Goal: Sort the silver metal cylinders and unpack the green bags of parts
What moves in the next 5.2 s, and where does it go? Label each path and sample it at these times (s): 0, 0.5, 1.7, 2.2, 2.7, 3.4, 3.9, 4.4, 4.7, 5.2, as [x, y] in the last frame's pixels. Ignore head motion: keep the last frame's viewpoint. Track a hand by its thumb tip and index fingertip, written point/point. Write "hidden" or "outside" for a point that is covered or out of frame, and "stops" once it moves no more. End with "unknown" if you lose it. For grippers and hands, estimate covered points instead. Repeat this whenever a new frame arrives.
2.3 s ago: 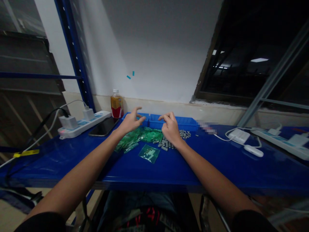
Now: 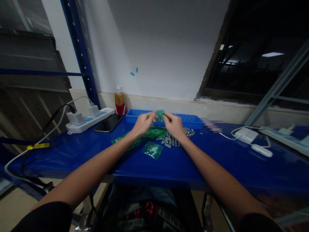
small green bag of parts: [160, 115] [156, 113] [158, 112] [158, 118] [160, 117] [153, 119] [162, 117] [159, 120] [156, 120] [161, 118]
left hand: [156, 113]/[158, 120] [155, 116]/[155, 117] [154, 119]/[157, 115] [153, 110]/[158, 121] [158, 119]/[159, 118] [153, 114]/[155, 120] [155, 119]/[160, 116] [154, 112]/[158, 123] [154, 116]/[153, 122] [162, 125]/[165, 124]
right hand: [163, 117]/[159, 118] [161, 118]/[159, 117] [164, 112]/[158, 116] [162, 120]/[155, 117] [161, 113]/[157, 118] [158, 123]/[153, 117] [164, 109]/[156, 119] [162, 122]/[157, 118] [163, 126]/[155, 116] [163, 116]/[163, 122]

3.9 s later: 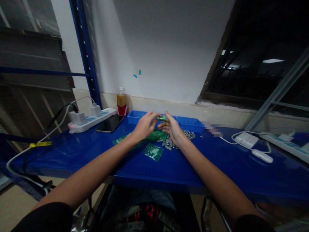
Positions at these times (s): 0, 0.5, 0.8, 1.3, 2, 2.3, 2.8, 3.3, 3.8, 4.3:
small green bag of parts: [163, 119] [160, 121] [157, 122] [163, 120] [154, 109] hidden hidden hidden hidden hidden
small green bag of parts: hidden hidden hidden hidden hidden hidden hidden [152, 128] [157, 120] [160, 125]
left hand: [157, 120]/[162, 118] [156, 113]/[159, 125] [155, 117]/[154, 123] [163, 127]/[166, 126] [149, 110]/[150, 108] [142, 115]/[146, 108] [146, 124]/[146, 124] [147, 127]/[151, 126] [152, 118]/[154, 116] [153, 121]/[155, 122]
right hand: [165, 111]/[157, 120] [163, 124]/[158, 120] [164, 128]/[156, 118] [164, 118]/[164, 124] [166, 125]/[158, 120] [163, 124]/[159, 121] [166, 122]/[166, 124] [165, 123]/[165, 125] [162, 122]/[163, 123] [163, 120]/[162, 119]

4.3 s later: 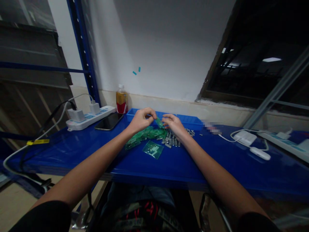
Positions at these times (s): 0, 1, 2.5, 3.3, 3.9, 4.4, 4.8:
small green bag of parts: [159, 122] [162, 121] [160, 115] [157, 117] [161, 117] [158, 118] [158, 117]
left hand: [153, 119]/[155, 120] [157, 120]/[157, 121] [157, 117]/[158, 114] [156, 117]/[155, 117] [152, 120]/[158, 117] stops
right hand: [162, 118]/[162, 117] [167, 119]/[165, 118] [164, 112]/[160, 120] [160, 116]/[160, 123] [164, 117]/[164, 118] [161, 118]/[161, 120] [160, 118]/[161, 120]

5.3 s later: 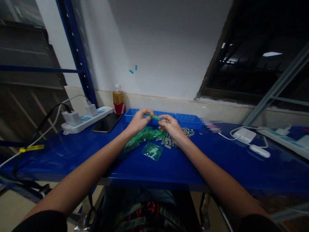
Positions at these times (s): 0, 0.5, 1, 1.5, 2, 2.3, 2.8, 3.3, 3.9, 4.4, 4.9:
small green bag of parts: [155, 117] [159, 115] [156, 115] [157, 119] [157, 114] [164, 116] [153, 117] [163, 121] [155, 119] [161, 116] [163, 114]
left hand: [150, 118]/[152, 116] [152, 116]/[156, 115] [156, 117]/[157, 116] [152, 110]/[156, 124] [154, 117]/[155, 115] [157, 124]/[162, 119] [155, 116]/[153, 120] [165, 129]/[164, 125] [155, 117]/[153, 124] [155, 118]/[161, 115] [155, 116]/[159, 117]
right hand: [159, 121]/[158, 118] [163, 116]/[164, 117] [158, 118]/[157, 121] [162, 119]/[157, 117] [160, 114]/[158, 119] [164, 114]/[162, 118] [156, 123]/[154, 117] [164, 118]/[166, 115] [153, 129]/[151, 125] [159, 116]/[156, 119] [163, 116]/[159, 118]

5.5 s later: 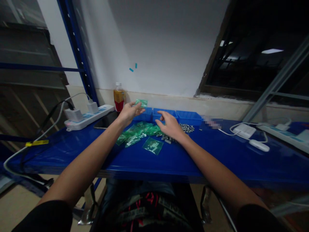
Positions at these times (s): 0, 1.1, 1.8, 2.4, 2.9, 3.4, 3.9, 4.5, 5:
small green bag of parts: hidden [161, 126] [157, 114] [160, 115] [159, 116] [158, 117] [160, 117] [156, 117] [142, 103]
left hand: [142, 102]/[141, 104] [158, 129]/[157, 128] [153, 115]/[154, 115] [157, 114]/[153, 122] [156, 117]/[154, 113] [156, 119]/[155, 112] [154, 118]/[156, 118] [155, 111]/[156, 120] [141, 105]/[143, 111]
right hand: [156, 121]/[157, 113] [166, 124]/[165, 124] [158, 115]/[159, 120] [160, 115]/[158, 116] [160, 120]/[159, 117] [159, 120]/[158, 118] [165, 109]/[164, 113] [162, 117]/[157, 116] [160, 118]/[155, 118]

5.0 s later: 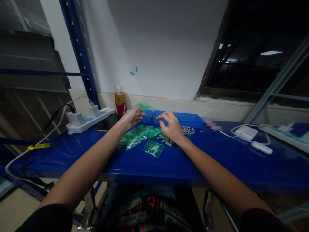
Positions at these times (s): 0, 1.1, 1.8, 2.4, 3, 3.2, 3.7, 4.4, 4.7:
small green bag of parts: [154, 149] [154, 149] [154, 149] [152, 147] [157, 134] [157, 133] [157, 132] hidden hidden
left hand: [142, 108]/[144, 113] outside [155, 128]/[154, 130] [154, 129]/[154, 131] [154, 131]/[154, 130] [153, 131]/[154, 131] [153, 116]/[155, 122] [158, 125]/[157, 128] [152, 127]/[154, 130]
right hand: [161, 121]/[156, 121] [171, 122]/[167, 121] [165, 128]/[163, 129] [151, 155]/[149, 144] [156, 131]/[154, 128] [158, 129]/[156, 127] [160, 124]/[159, 124] [164, 125]/[160, 127] [162, 126]/[158, 127]

